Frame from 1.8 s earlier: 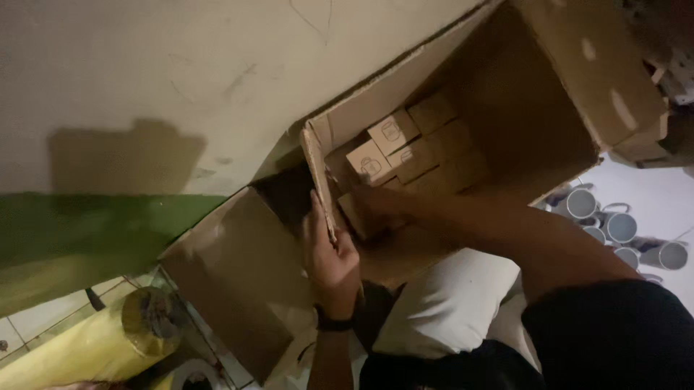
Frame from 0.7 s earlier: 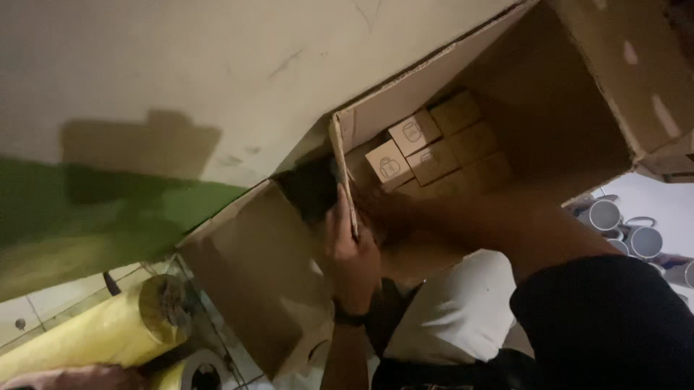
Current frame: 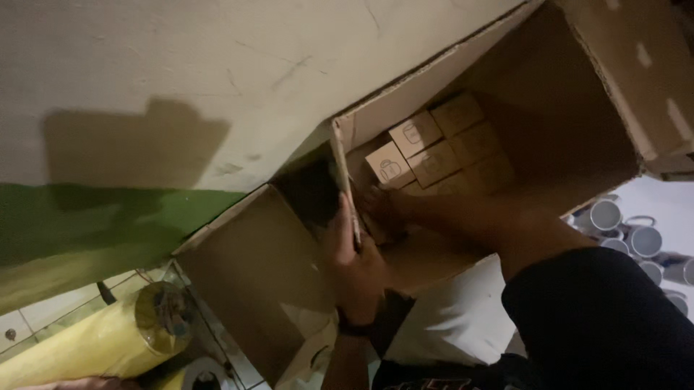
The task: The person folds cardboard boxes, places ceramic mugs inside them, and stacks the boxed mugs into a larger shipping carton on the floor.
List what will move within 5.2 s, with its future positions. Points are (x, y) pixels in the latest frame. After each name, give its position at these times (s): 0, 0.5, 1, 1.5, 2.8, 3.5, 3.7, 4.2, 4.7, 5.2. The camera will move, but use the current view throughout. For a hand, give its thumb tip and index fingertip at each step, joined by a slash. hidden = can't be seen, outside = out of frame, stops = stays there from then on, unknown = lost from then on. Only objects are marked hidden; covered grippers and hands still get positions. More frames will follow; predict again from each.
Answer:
small brown cardboard mug box: hidden hidden hidden hidden (637, 183) (637, 183) (629, 173) (646, 185) outside outside
left hand: (360, 245)/(344, 204) (370, 244)/(348, 196) (366, 237)/(345, 201) (374, 220)/(348, 190) (469, 329)/(475, 318) outside outside outside outside outside
right hand: (389, 244)/(351, 208) (364, 232)/(355, 212) (372, 226)/(379, 207) (404, 195)/(396, 172) (583, 335)/(612, 346) (597, 248)/(627, 245) (577, 189)/(627, 162) (591, 195)/(648, 174) outside outside

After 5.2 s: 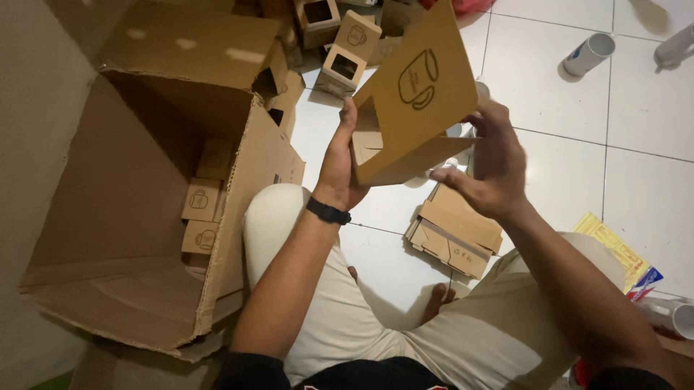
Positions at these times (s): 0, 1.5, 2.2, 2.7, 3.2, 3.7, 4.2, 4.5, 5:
small brown cardboard mug box: (399, 135) (361, 117) (353, 121) (355, 151) (388, 173) (400, 186) (368, 160) (319, 151) (371, 143)
white mug with printed portrait: (421, 148) (421, 148) (451, 171) (454, 166) (451, 188) (436, 190) (375, 166) (331, 152) (384, 150)
left hand: (352, 106)/(384, 95) (309, 87)/(351, 76) (317, 104)/(342, 86) (311, 131)/(353, 118) (347, 152)/(387, 144) (359, 156)/(400, 152) (318, 144)/(352, 133) (338, 187)/(333, 140) (327, 162)/(354, 148)
right hand: (432, 179)/(465, 107) (449, 137)/(444, 129) (449, 156)/(453, 163) (476, 134)/(482, 136) (466, 133)/(460, 126) (418, 148)/(434, 146) (444, 154)/(449, 146) (357, 222)/(364, 188) (385, 196)/(418, 144)

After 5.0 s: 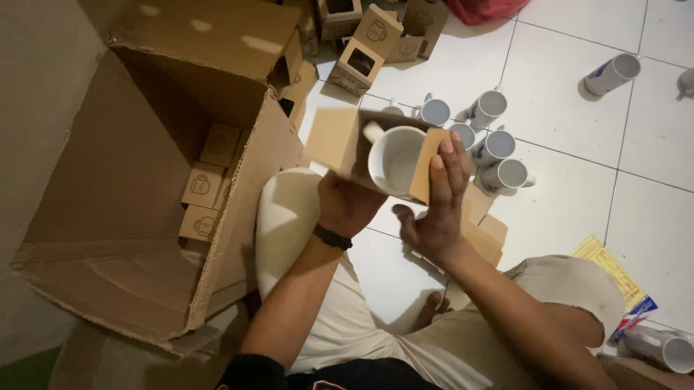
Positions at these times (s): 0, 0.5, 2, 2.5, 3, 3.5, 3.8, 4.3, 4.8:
small brown cardboard mug box: (388, 157) (388, 186) (380, 164) (405, 169) (384, 185) (341, 205) (338, 210) (334, 221) (337, 221)
white mug with printed portrait: (397, 160) (392, 178) (377, 154) hidden hidden hidden hidden hidden hidden
left hand: (337, 167)/(366, 155) (379, 173)/(387, 136) (372, 171)/(348, 131) (396, 215)/(371, 131) (381, 210)/(352, 153) (340, 216)/(314, 169) (330, 200)/(324, 184) (324, 214)/(324, 203) (321, 213)/(320, 200)
right hand: (395, 212)/(437, 164) (404, 240)/(409, 182) (411, 211)/(401, 167) (431, 167)/(454, 124) (407, 173)/(408, 146) (359, 191)/(355, 168) (351, 188)/(345, 180) (352, 204)/(347, 196) (354, 202)/(360, 197)

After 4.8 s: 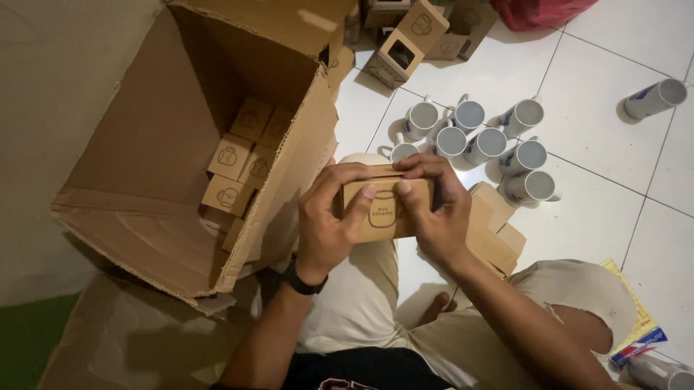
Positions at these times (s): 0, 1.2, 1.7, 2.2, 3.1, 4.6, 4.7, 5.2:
small brown cardboard mug box: (385, 204) (386, 213) (383, 213) (379, 212) (369, 211) (290, 209) (224, 187) (170, 221)
left hand: (375, 192)/(374, 180) (383, 215)/(380, 206) (371, 213)/(370, 210) (358, 209)/(360, 207) (344, 217)/(322, 219) (170, 226)/(178, 206) (100, 235)/(56, 233) (94, 272)/(45, 250)
right hand: (403, 187)/(407, 183) (440, 203)/(426, 207) (431, 194)/(423, 197) (419, 190)/(419, 188) (406, 194)/(405, 192) (331, 256)/(305, 168) (253, 222)/(250, 139) (166, 234)/(167, 196)

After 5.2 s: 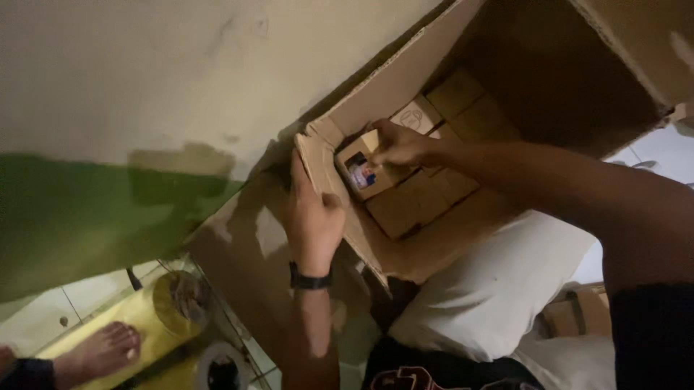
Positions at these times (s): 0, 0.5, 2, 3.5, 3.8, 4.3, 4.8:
small brown cardboard mug box: (365, 165) (359, 167) (359, 175) (359, 177) (358, 175) (356, 177) (362, 171)
right hand: (364, 179)/(367, 136) (348, 166)/(366, 153) (387, 175)/(355, 153) (366, 159)/(350, 157) (358, 158)/(349, 156) (367, 160)/(363, 159) (359, 151)/(341, 152)

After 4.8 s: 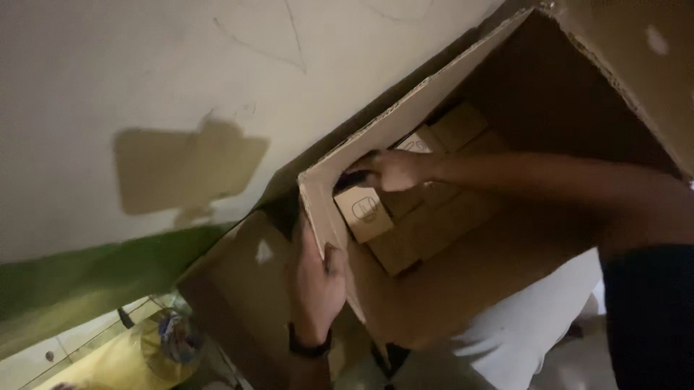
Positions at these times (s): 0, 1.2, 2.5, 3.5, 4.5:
brown cardboard mug box with window: hidden hidden outside (692, 146) outside
left hand: (331, 255)/(303, 210) (335, 254)/(310, 216) (461, 300)/(425, 256) outside outside
right hand: (360, 194)/(342, 193) (372, 245)/(340, 204) (546, 318)/(545, 298) (691, 168)/outside outside

